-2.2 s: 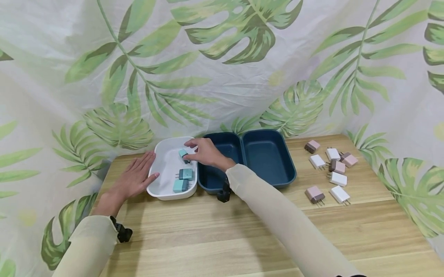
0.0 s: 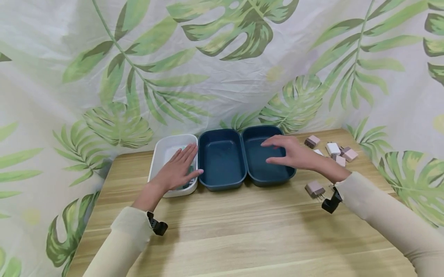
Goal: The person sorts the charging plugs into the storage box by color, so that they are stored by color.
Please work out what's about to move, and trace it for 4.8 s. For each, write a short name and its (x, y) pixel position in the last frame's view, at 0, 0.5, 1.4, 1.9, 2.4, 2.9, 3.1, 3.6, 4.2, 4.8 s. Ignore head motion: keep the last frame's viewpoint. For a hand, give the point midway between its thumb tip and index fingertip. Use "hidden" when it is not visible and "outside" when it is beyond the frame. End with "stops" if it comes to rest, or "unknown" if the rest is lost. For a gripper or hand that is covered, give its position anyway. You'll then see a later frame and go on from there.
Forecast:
pink charging plug: (315, 189) (315, 189) (315, 189) (315, 189) (314, 189) (314, 187) (315, 186) (307, 182) (279, 175) (251, 161)
right hand: (256, 154) (282, 158) (300, 184) (303, 189) (303, 190) (302, 188) (302, 188) (295, 185) (269, 177) (241, 164)

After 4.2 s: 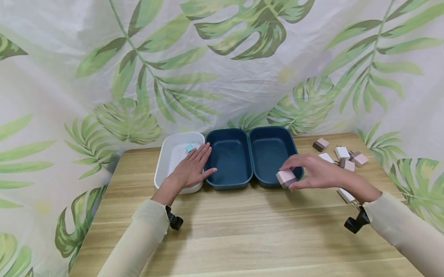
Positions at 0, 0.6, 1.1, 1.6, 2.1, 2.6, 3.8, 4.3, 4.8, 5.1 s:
pink charging plug: (287, 178) (258, 162) (242, 154) (233, 153) stops
right hand: (275, 179) (248, 164) (231, 156) (221, 154) (217, 154) (219, 151) (224, 150) (232, 151) (244, 150) (251, 151)

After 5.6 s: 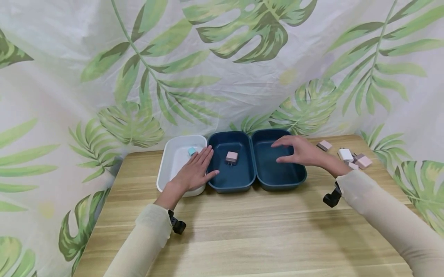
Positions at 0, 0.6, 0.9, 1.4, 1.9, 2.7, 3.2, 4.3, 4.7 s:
right hand: (266, 154) (282, 152) (290, 150) (301, 147) (306, 147) (308, 149) (308, 150) (302, 150) (304, 148)

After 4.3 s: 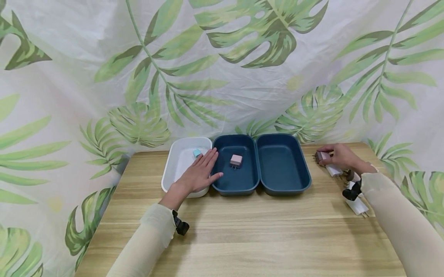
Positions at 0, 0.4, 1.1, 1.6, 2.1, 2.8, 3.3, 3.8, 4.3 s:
pink charging plug: (323, 156) (324, 155) (322, 148) (314, 146) (299, 150) (277, 156) (263, 158) (253, 158) (247, 157)
right hand: (307, 156) (309, 154) (308, 148) (301, 147) (285, 151) (263, 158) (248, 160) (239, 159) (233, 158)

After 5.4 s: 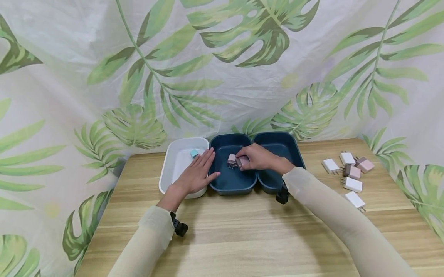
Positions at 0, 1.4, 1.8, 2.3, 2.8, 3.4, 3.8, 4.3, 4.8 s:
right hand: (229, 162) (239, 161) (246, 160) (256, 160) (271, 161) (286, 163) (297, 162) (311, 164) (325, 166)

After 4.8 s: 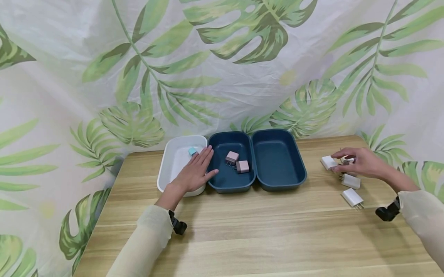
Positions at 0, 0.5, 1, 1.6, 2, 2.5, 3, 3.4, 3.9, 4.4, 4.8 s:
pink charging plug: (351, 168) (351, 168) (351, 168) (351, 168) (350, 167) (351, 165) (347, 161) (338, 158) (327, 155) (313, 153) (303, 154)
right hand: (323, 163) (333, 165) (338, 166) (336, 167) (335, 167) (336, 166) (333, 161) (326, 158) (314, 154) (300, 153) (290, 152)

